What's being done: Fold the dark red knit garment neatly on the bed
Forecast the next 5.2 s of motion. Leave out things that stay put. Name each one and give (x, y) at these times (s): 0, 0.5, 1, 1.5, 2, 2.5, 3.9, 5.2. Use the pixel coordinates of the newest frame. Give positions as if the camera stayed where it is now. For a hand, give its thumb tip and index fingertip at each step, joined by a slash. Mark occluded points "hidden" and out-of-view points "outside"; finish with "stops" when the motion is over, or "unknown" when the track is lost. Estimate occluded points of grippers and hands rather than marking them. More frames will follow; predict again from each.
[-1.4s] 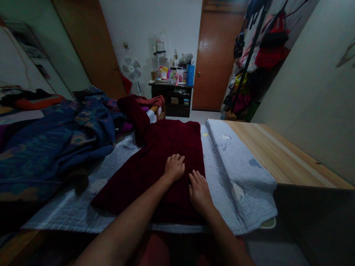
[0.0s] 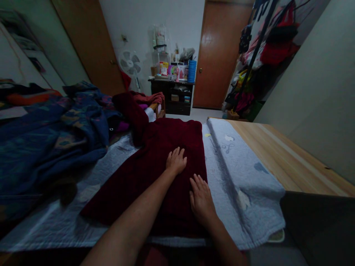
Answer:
left hand: (186, 158)/(184, 149) (187, 159)/(183, 149) (184, 159)/(186, 154) (183, 159)/(184, 157) (186, 160)/(184, 151) (182, 160)/(184, 157) (184, 168)/(183, 159) (181, 163)/(182, 162)

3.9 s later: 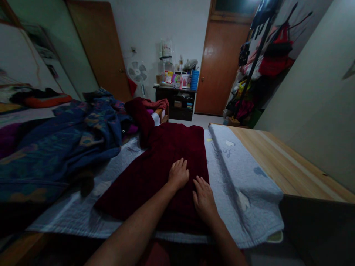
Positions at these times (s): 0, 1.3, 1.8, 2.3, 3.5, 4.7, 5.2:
left hand: (187, 170)/(186, 161) (185, 165)/(185, 164) (185, 171)/(186, 166) (188, 182)/(188, 170) stops
right hand: (196, 192)/(193, 180) (196, 192)/(193, 180) (196, 192)/(193, 180) (196, 192)/(193, 180) (196, 167)/(197, 159) (197, 185)/(196, 175) (197, 193)/(195, 180)

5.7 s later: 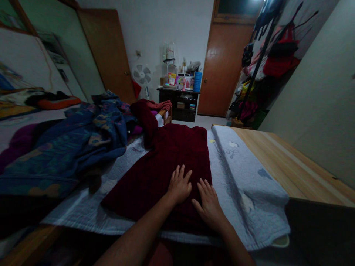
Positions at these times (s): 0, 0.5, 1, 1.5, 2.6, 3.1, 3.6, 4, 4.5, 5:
left hand: (190, 184)/(191, 171) (189, 187)/(192, 176) (191, 193)/(193, 178) (192, 194)/(193, 178) (192, 187)/(193, 174) (194, 169)/(195, 162) (192, 154)/(192, 152) (194, 154)/(195, 151) (195, 155)/(194, 146) (194, 154)/(194, 146)
right hand: (194, 200)/(197, 184) (198, 199)/(197, 183) (201, 200)/(197, 185) (202, 185)/(198, 174) (200, 168)/(200, 161) (200, 169)/(200, 161) (201, 169)/(200, 161) (201, 169)/(200, 161) (200, 167)/(201, 158) (200, 152)/(203, 147)

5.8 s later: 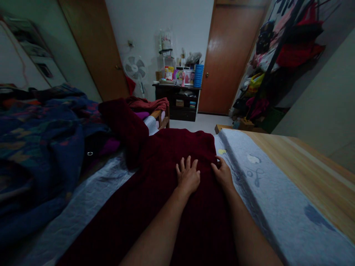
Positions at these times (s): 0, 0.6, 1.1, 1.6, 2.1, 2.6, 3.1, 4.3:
right hand: (212, 163)/(214, 156) (210, 162)/(210, 154) (210, 156)/(209, 149) (210, 154)/(210, 145) (207, 155)/(209, 146) (206, 152)/(209, 145) (204, 150)/(205, 142) (209, 137)/(208, 136)

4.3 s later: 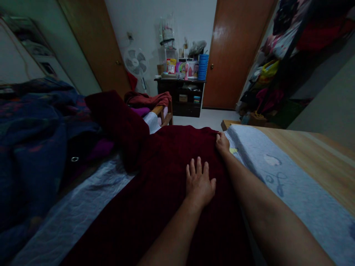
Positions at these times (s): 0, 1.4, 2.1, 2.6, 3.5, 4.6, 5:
left hand: (214, 179)/(207, 162) (211, 177)/(198, 159) (211, 177)/(197, 159) (211, 177)/(198, 160) (211, 178)/(198, 160) (210, 176)/(199, 160) (206, 175)/(201, 160)
right hand: (218, 135)/(216, 134) (199, 148)/(202, 142) (198, 149)/(199, 141) (200, 142)/(204, 134) (205, 137)/(208, 137) (207, 152)/(207, 148) (210, 159)/(207, 152)

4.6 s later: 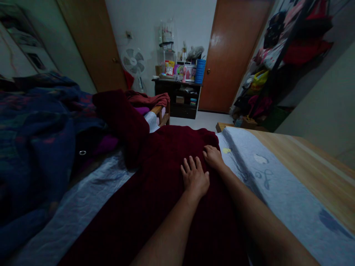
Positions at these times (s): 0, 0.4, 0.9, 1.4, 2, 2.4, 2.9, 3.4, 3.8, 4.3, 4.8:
left hand: (207, 173)/(197, 158) (203, 172)/(199, 158) (201, 171)/(201, 160) (202, 171)/(201, 160) (201, 170)/(202, 167) (201, 172)/(201, 169) (204, 194)/(203, 180) (202, 201)/(203, 186) (202, 204)/(205, 192) (204, 243)/(204, 217) (204, 261)/(202, 225)
right hand: (204, 151)/(203, 148) (206, 158)/(203, 151) (211, 180)/(207, 167) (210, 206)/(210, 189) (210, 207)/(210, 190) (211, 207)/(211, 190) (211, 207)/(211, 191) (213, 222)/(210, 201) (212, 243)/(209, 216) (214, 245)/(211, 218) (214, 245)/(211, 218)

